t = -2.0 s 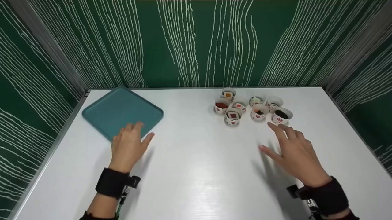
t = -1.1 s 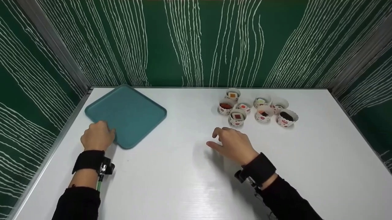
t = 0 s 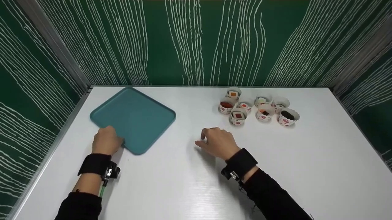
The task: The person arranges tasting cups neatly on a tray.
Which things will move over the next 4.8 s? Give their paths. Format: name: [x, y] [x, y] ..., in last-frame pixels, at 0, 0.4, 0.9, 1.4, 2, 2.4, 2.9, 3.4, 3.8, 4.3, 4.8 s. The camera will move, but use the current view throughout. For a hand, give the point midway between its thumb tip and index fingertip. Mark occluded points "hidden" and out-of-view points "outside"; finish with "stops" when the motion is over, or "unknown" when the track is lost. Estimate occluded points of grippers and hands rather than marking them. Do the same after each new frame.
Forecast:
teal rectangular tray: [133, 118] [145, 126] [152, 132] [153, 132] [156, 136] [166, 143] [185, 155] [198, 159] [202, 160] [215, 164] [226, 170]
left hand: [126, 139] [142, 150] [139, 146] [116, 123] [121, 130] [129, 143] [142, 159] [160, 158] [166, 145] [174, 152] [184, 159]
right hand: [207, 141] [203, 142] [204, 138] [205, 132] [209, 134] [220, 137] [238, 144] [248, 147] [252, 148] [264, 149] [275, 152]

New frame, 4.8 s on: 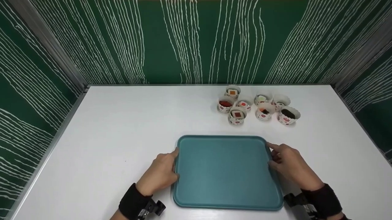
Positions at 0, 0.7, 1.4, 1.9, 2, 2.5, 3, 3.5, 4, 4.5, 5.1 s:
left hand: [182, 159] [186, 163] [185, 163] [184, 162] [184, 162] [186, 163] [192, 153] [200, 139] [214, 132] stops
right hand: [275, 151] [278, 155] [278, 154] [277, 154] [277, 154] [277, 154] [273, 146] [266, 124] [249, 114] [242, 110] [241, 110]

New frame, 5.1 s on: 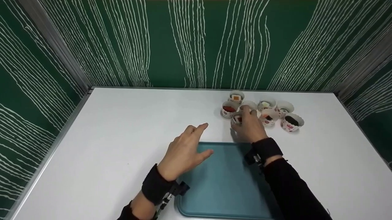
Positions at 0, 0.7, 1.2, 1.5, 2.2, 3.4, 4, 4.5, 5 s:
patterned paper cup with red-centered square sushi: [239, 121] [241, 121] [243, 124] [242, 129] [238, 139] [229, 144] [226, 144] [220, 149] [212, 149]
left hand: [218, 137] [217, 135] [215, 134] [217, 134] [222, 138] [230, 143] [228, 143] [232, 147] [224, 150]
right hand: [244, 116] [247, 117] [248, 120] [246, 125] [240, 136] [231, 140] [232, 142] [233, 146] [235, 154]

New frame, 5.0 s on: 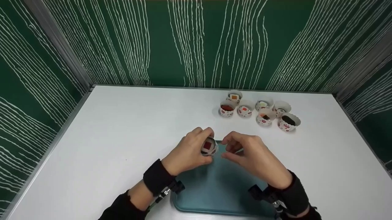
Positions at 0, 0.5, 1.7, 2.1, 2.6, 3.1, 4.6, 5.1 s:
patterned paper cup with red-centered square sushi: [208, 146] [193, 144] [189, 145] stops
left hand: [220, 147] [205, 145] [200, 143] [199, 143] [198, 143] [202, 147] [200, 134] [201, 135]
right hand: [230, 150] [235, 148] [244, 144] [243, 145] [243, 144] [244, 144] [243, 133] [239, 119]

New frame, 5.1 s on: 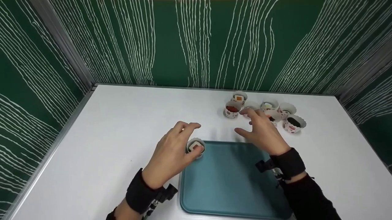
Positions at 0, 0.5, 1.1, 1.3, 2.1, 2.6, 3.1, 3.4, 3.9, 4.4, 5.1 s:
patterned paper cup with red roe sushi: [232, 110] [232, 110] [232, 110] [231, 110] [231, 111] [233, 112] [234, 114] [235, 114] [235, 117] [238, 124] [241, 133]
right hand: [246, 121] [242, 109] [237, 106] [236, 105] [233, 107] [235, 109] [238, 111] [239, 111] [238, 113] [238, 121] [243, 129]

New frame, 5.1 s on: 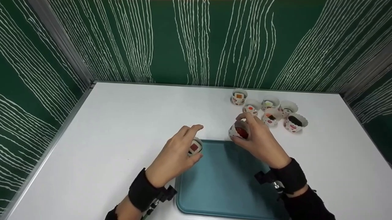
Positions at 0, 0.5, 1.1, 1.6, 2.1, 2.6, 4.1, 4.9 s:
patterned paper cup with red roe sushi: [239, 132] [239, 137] [235, 141] [233, 142] [231, 143] [228, 143] [221, 148] [218, 145]
left hand: [210, 140] [214, 143] [224, 145] [234, 142] [233, 141] [231, 141] [236, 146] [232, 145]
right hand: [242, 128] [240, 134] [238, 137] [235, 138] [233, 139] [235, 140] [239, 149] [253, 142]

